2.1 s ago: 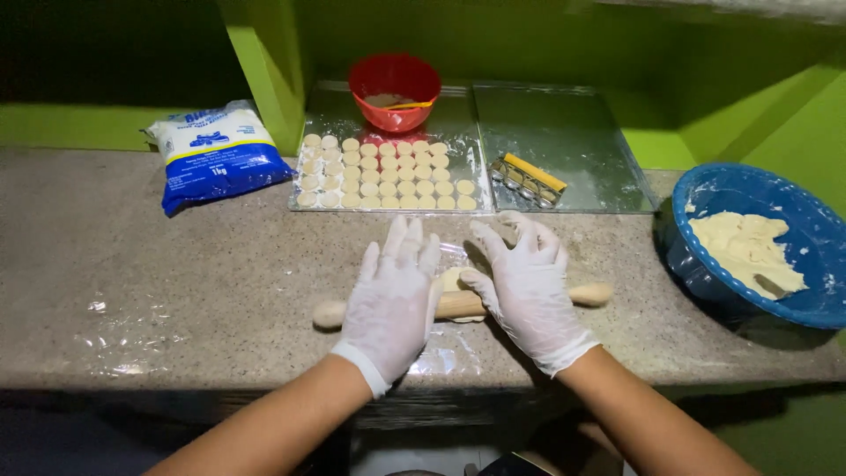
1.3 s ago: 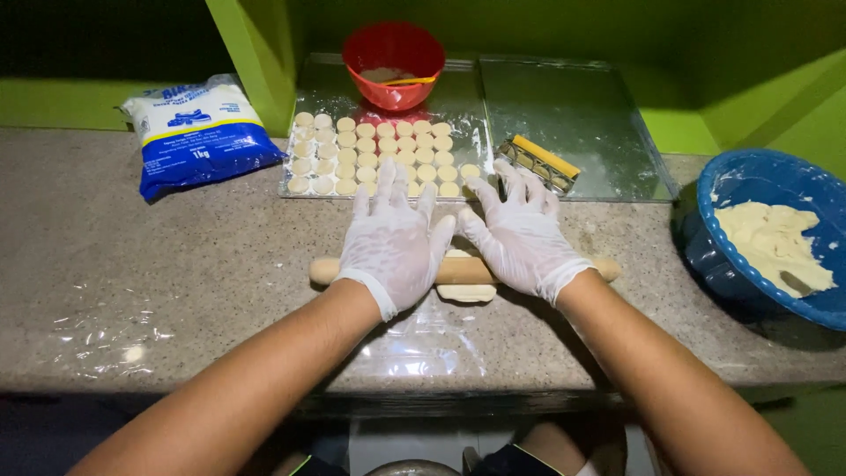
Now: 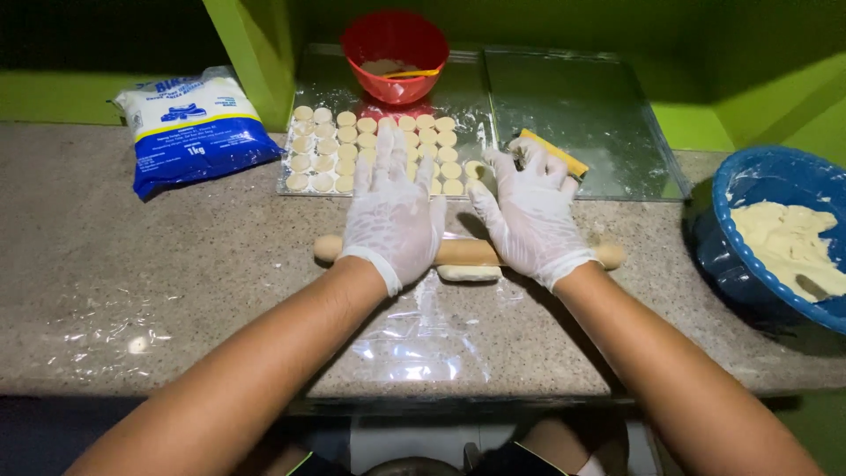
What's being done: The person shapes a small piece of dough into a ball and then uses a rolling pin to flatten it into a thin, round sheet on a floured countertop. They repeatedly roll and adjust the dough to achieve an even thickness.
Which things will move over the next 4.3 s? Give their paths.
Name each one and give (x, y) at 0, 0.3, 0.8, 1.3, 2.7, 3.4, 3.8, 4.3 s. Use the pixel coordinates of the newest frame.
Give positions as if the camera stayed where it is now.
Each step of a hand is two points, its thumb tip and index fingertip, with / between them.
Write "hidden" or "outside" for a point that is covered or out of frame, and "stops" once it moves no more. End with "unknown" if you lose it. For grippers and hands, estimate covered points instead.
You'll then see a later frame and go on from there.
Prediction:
wooden rolling pin: (468, 253) (470, 273) (475, 307) (482, 301) (483, 349) (485, 341) (475, 322) (474, 293)
small flattened piece of dough: (469, 268) (468, 276) (472, 289) (474, 288) (473, 297) (473, 297) (473, 286) (470, 281)
left hand: (442, 201)/(428, 155) (436, 245)/(432, 180) (444, 305)/(429, 236) (372, 328)/(367, 265) (339, 369)/(356, 336) (394, 379)/(400, 311) (433, 358)/(430, 290) (430, 294)/(417, 247)
right hand: (474, 190)/(488, 162) (473, 231)/(492, 192) (489, 308)/(505, 238) (575, 338)/(607, 266) (608, 358)/(599, 323) (517, 398)/(544, 320) (500, 390)/(536, 286) (481, 338)/(522, 234)

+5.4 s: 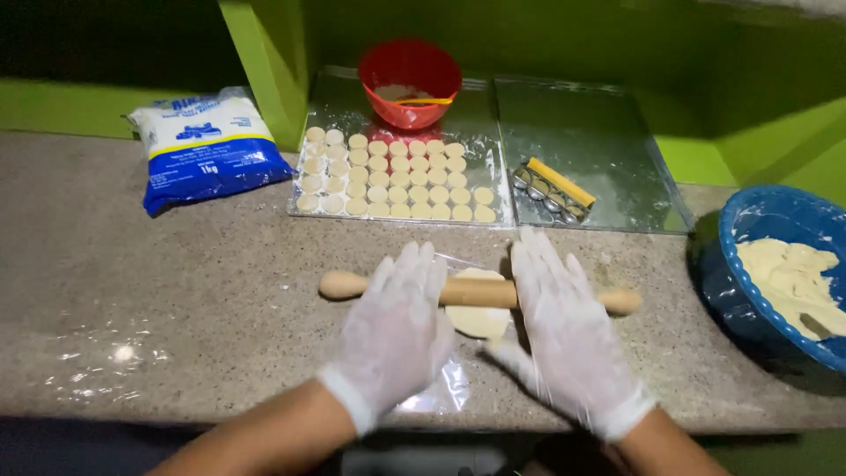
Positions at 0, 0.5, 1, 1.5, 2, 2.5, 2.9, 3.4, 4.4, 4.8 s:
wooden rolling pin: (478, 292) (478, 314) (479, 313) (474, 276) (475, 263) (475, 260) (479, 302) (484, 310) (483, 320) (487, 322)
small flattened piece of dough: (477, 305) (477, 309) (479, 310) (477, 298) (483, 285) (483, 280) (478, 309) (486, 308) stops
left hand: (448, 318)/(441, 257) (439, 378)/(437, 292) (447, 374)/(440, 292) (462, 297)/(431, 231) (467, 266)/(432, 210) (471, 266)/(430, 211) (462, 339)/(439, 262) (472, 283)/(446, 219) (485, 259)/(458, 198) (476, 264)/(450, 204)
right hand: (474, 340)/(514, 244) (481, 396)/(516, 283) (489, 382)/(516, 282) (492, 303)/(511, 228) (491, 264)/(512, 206) (485, 271)/(514, 209) (495, 369)/(526, 267) (511, 298)/(524, 230) (490, 260)/(509, 200) (494, 261)/(517, 202)

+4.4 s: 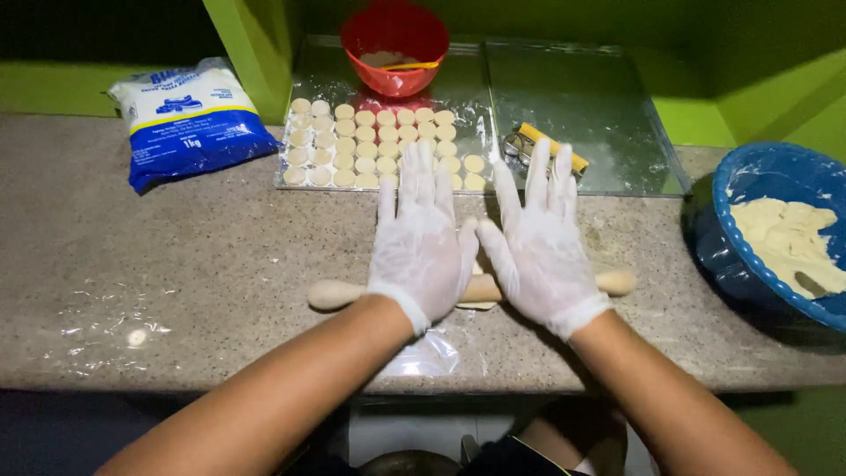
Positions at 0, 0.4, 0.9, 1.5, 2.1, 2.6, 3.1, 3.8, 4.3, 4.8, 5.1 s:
wooden rolling pin: (472, 288) (476, 290) (479, 332) (485, 365) (474, 289) (477, 297) (476, 309) (477, 313) (478, 309) (477, 313) (480, 342)
left hand: (473, 225)/(444, 163) (465, 231)/(436, 170) (467, 312)/(450, 234) (416, 390)/(404, 337) (433, 268)/(404, 219) (431, 282)/(409, 225) (432, 310)/(409, 245) (390, 344)/(353, 283) (399, 366)/(355, 275) (401, 365)/(352, 279) (398, 400)/(351, 322)
right hand: (477, 226)/(497, 164) (482, 227)/(505, 165) (481, 315)/(513, 240) (530, 388)/(530, 340) (497, 302)/(516, 231) (494, 331)/(527, 245) (501, 346)/(524, 260) (562, 340)/(603, 278) (551, 382)/(595, 280) (547, 398)/(595, 289) (559, 427)/(611, 336)

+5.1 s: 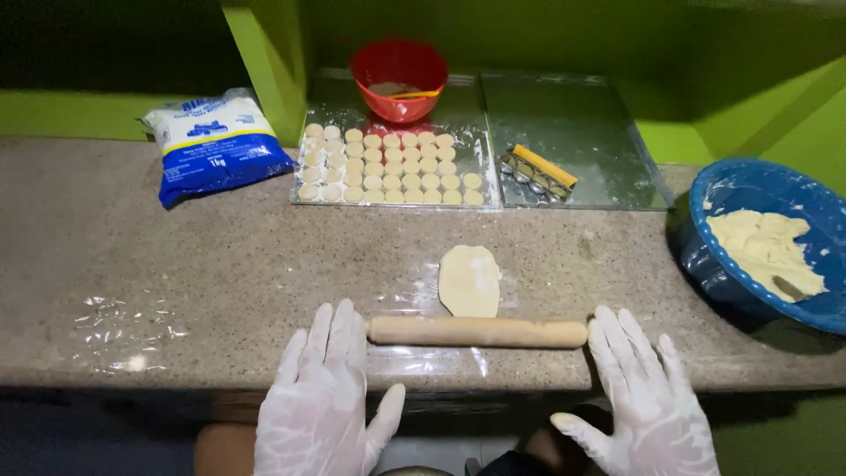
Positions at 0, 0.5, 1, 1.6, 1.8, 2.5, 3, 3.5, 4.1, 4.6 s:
wooden rolling pin: (476, 332) (480, 332) (480, 306) (475, 291) (480, 293) (474, 271) (472, 267) (474, 253) (472, 240) (467, 222)
left hand: (400, 387)/(357, 313) (335, 324)/(355, 332) (355, 317)/(372, 284) (410, 338)/(386, 260) (415, 348)/(414, 274) (444, 311)/(415, 251) (435, 268)/(433, 262) (430, 251)/(431, 256) (436, 247)/(442, 229) (454, 229)/(440, 211)
right hand: (552, 414)/(595, 324) (595, 350)/(582, 314) (587, 318)/(587, 285) (530, 343)/(572, 243) (525, 352)/(545, 261) (511, 280)/(510, 236) (512, 272)/(501, 232) (492, 264)/(483, 236) (490, 244)/(481, 228) (485, 231)/(479, 205)

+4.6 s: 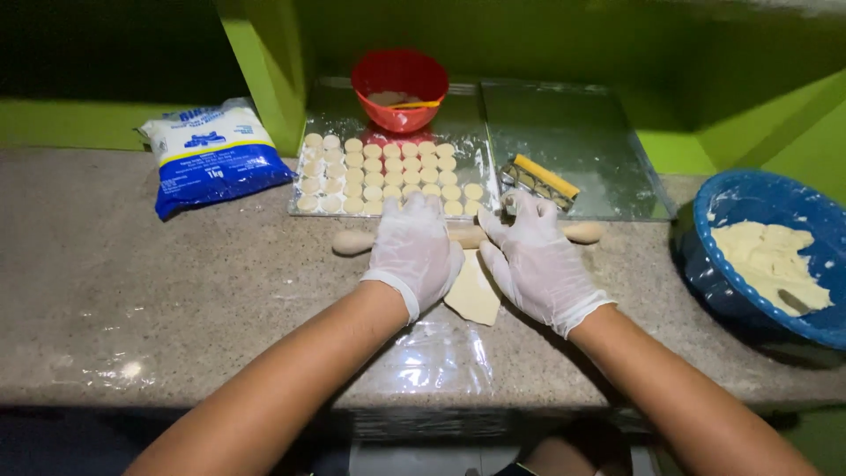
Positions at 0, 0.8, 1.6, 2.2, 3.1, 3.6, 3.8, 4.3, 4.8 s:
wooden rolling pin: (468, 237) (515, 224) (561, 223) (552, 241) (497, 303) (494, 296) (492, 304) (497, 322) (497, 325)
small flattened piece of dough: (472, 284) (475, 287) (469, 293) (501, 316) (483, 305) (479, 299) (480, 301) (478, 302) (480, 309)
left hand: (454, 243)/(440, 225) (451, 300)/(445, 278) (474, 283)/(465, 264) (493, 305)/(484, 296) (451, 283)/(426, 247) (442, 239)/(406, 205) (437, 268)/(419, 213) (434, 300)/(424, 240) (440, 303)/(424, 252)
right hand: (487, 247)/(480, 219) (525, 252)/(537, 226) (582, 261)/(595, 251) (581, 283)/(592, 268) (516, 320)/(511, 290) (514, 235)/(517, 211) (496, 251)/(503, 213) (500, 295)/(514, 236) (498, 295)/(512, 250)

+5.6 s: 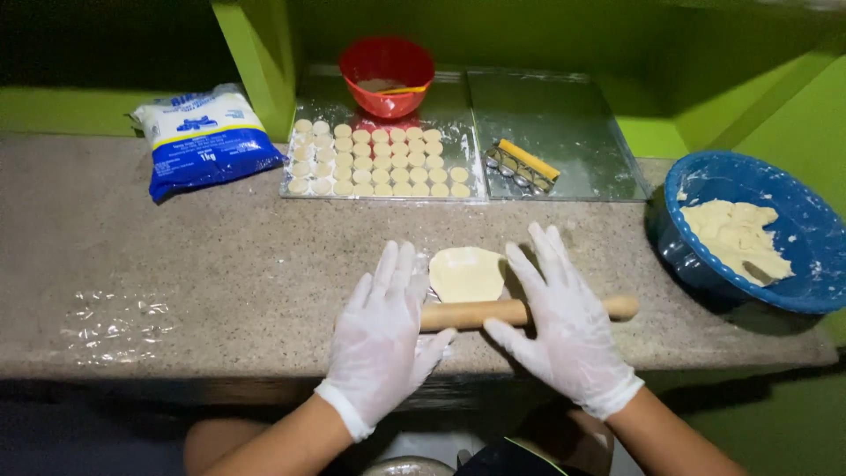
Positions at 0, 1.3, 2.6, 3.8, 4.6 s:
wooden rolling pin: (485, 313) (475, 264) (479, 291) (483, 310) (478, 301)
left hand: (456, 332)/(419, 263) (435, 207)/(409, 182) (448, 259)/(425, 215) (446, 289)/(437, 233) (454, 277)/(437, 218)
right hand: (488, 321)/(510, 247) (458, 214)/(471, 179) (463, 276)/(479, 215) (472, 310)/(504, 239) (487, 290)/(504, 217)

